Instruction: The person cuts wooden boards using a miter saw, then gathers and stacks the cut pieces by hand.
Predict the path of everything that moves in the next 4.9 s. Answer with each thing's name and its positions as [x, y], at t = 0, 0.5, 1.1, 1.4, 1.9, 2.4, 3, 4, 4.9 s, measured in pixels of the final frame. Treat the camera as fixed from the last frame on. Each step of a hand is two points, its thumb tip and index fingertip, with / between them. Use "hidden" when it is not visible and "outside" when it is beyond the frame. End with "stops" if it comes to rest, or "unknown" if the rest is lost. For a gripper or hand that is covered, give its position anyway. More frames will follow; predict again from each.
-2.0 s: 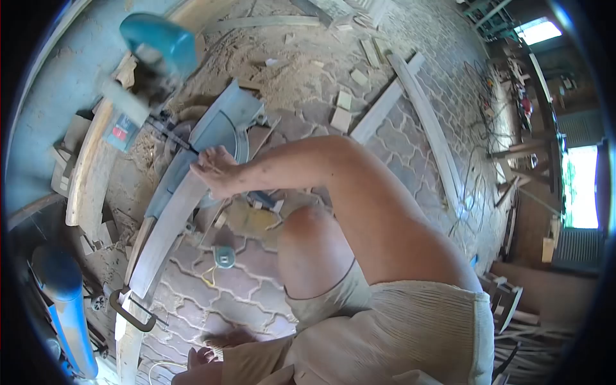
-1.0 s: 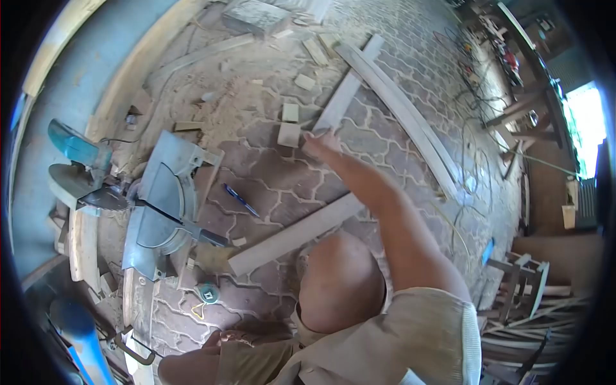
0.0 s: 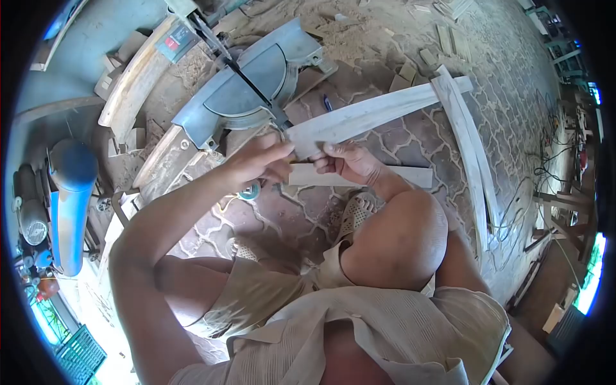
pale wooden board: [380, 110] [331, 103] [367, 95] [374, 99] [359, 85] [333, 89] [340, 70] [307, 26] [323, 17]
long pale wooden board: [467, 154] [467, 154] [459, 136] [488, 150] [463, 185] [460, 199] stops
long pale wooden board: [480, 159] [480, 159] [439, 149] [461, 173] [465, 215] [388, 155] stops
left hand: [290, 151]/[290, 151] [236, 117]/[237, 121] [241, 118]/[243, 123] [248, 126]/[248, 125] [238, 112]/[239, 107] [228, 109]/[243, 123] [234, 116]/[231, 111] [241, 90]/[234, 96] [204, 87]/[197, 93]
right hand: [329, 144]/[316, 144] [382, 171]/[387, 157] [422, 117]/[439, 88] [427, 143]/[441, 113] [398, 161]/[405, 148] [374, 78]/[365, 74] [381, 53]/[377, 48] [325, 17]/[321, 19] [266, 62]/[282, 72]

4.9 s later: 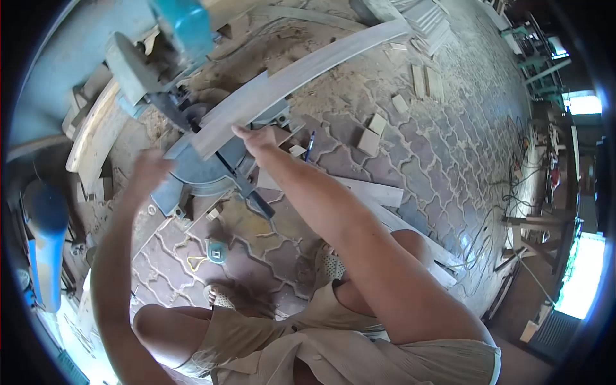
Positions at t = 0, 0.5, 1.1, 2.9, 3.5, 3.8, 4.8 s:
pale wooden board: [294, 75] [295, 78] [296, 81] [284, 91] [257, 99] [257, 99] [262, 100]
miter saw with teal handle: [154, 63] [169, 84] [193, 115] [160, 97] [158, 77] stops
small wooden offcut block: hidden hidden hidden [201, 147] [204, 145] [203, 233] [203, 233]

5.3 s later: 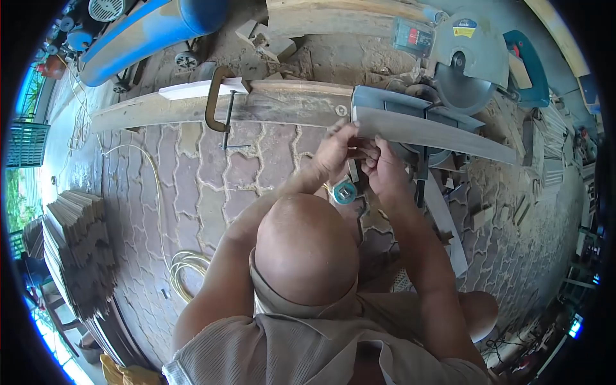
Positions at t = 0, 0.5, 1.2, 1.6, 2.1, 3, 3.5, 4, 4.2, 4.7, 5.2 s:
pale wooden board: [438, 135] [398, 122] [394, 113] [400, 114] [400, 113] [390, 108] [425, 118] [406, 112] [382, 105] [348, 103] [322, 99]
left hand: [361, 122]/[370, 132] [277, 117]/[279, 120] [267, 103]/[273, 107] [264, 103]/[270, 110] [383, 118]/[377, 94] [382, 127]/[378, 106] [386, 125]/[383, 104] [383, 126]/[379, 104] [383, 126]/[377, 105] [375, 126]/[373, 107] [273, 118]/[256, 115]
right hand: [380, 136]/[378, 144] [458, 157]/[455, 160] [476, 140]/[477, 147] [484, 140]/[479, 140] [482, 140]/[472, 144] [407, 183]/[410, 189] [529, 143]/[525, 146] [530, 42]/[525, 59] [522, 34]/[518, 51] [510, 21]/[514, 46] [513, 20]/[515, 42]

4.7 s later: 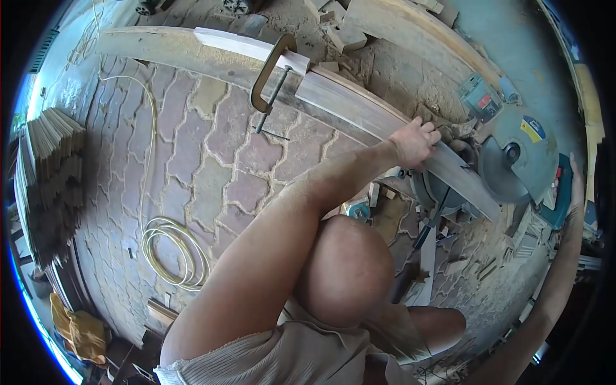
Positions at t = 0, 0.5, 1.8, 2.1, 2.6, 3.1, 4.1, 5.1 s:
pale wooden board: [404, 137] [410, 145] [408, 177] [419, 173] [427, 167] [421, 150] hidden [443, 167]
miter saw with teal handle: [520, 154] [519, 155] [516, 158] [518, 157] [524, 171] [525, 167] hidden [506, 223]
left hand: [421, 171]/[425, 152] [333, 124]/[315, 112] [337, 112]/[329, 135] [325, 126]/[314, 141] [373, 140]/[379, 144] [352, 112]/[359, 117] unknown

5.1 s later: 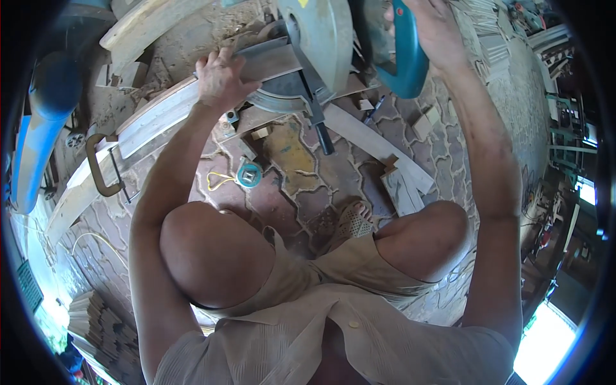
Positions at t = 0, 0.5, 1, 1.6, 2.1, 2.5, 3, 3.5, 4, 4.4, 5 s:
short pale wooden board: [377, 146] [377, 146] [377, 146] [377, 146] [377, 146] [384, 154] [366, 186] [375, 183] [451, 155] [463, 157] [463, 157]
pale wooden board: [250, 71] [255, 69] [203, 91] [225, 90] [235, 108] [321, 180] [385, 162] [382, 171] [453, 145] [474, 156] [474, 156]
long pale wooden board: [409, 190] [409, 190] [409, 190] [409, 190] [409, 190] [409, 190] [409, 190] [409, 190] [409, 190] [420, 231] [434, 191]
miter saw with teal handle: [327, 38] [314, 35] outside outside stops
pale wooden offcut strip: hidden hidden [364, 45] [424, 93] hidden hidden hidden hidden hidden hidden [467, 67]
left hand: [255, 84]/[242, 62] [254, 87]/[241, 62] [145, 135]/[130, 138] [167, 159]/[157, 130] [148, 184]/[145, 166] [209, 231]/[212, 201] [297, 230]/[294, 202] [361, 234]/[360, 213] [268, 202]/[255, 198] [215, 214]/[205, 191] [278, 214]/[273, 188]
right hand: outside [400, 23]/[391, 10] outside [450, 108]/[447, 109] [455, 134]/[452, 126] [377, 159]/[392, 139] [374, 191]/[375, 181] [362, 207]/[362, 188] [450, 182]/[468, 165] [409, 230]/[417, 208] [453, 213]/[448, 183]

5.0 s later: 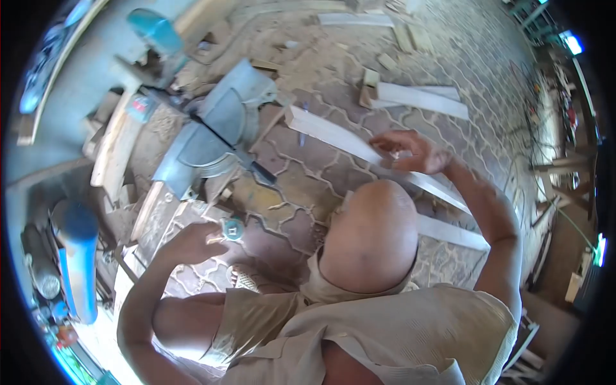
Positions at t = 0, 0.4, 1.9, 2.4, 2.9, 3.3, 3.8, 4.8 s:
long pale wooden board: [380, 157] [300, 195] [287, 75] [268, 64] [267, 59] stops
left hand: [226, 251]/[220, 233] [226, 199]/[232, 190] [213, 149]/[218, 155] [213, 130]/[213, 135] [213, 127]/[213, 134] [215, 130]/[214, 141] [181, 195]/[178, 205] [210, 128]/[209, 133]
right hand: [396, 169]/[374, 142] [327, 176]/[331, 172] [317, 56]/[318, 53] [298, 41]/[299, 41] [249, 90]/[259, 77] [242, 94]/[259, 79] [239, 97]/[245, 88] [260, 65]/[261, 71]

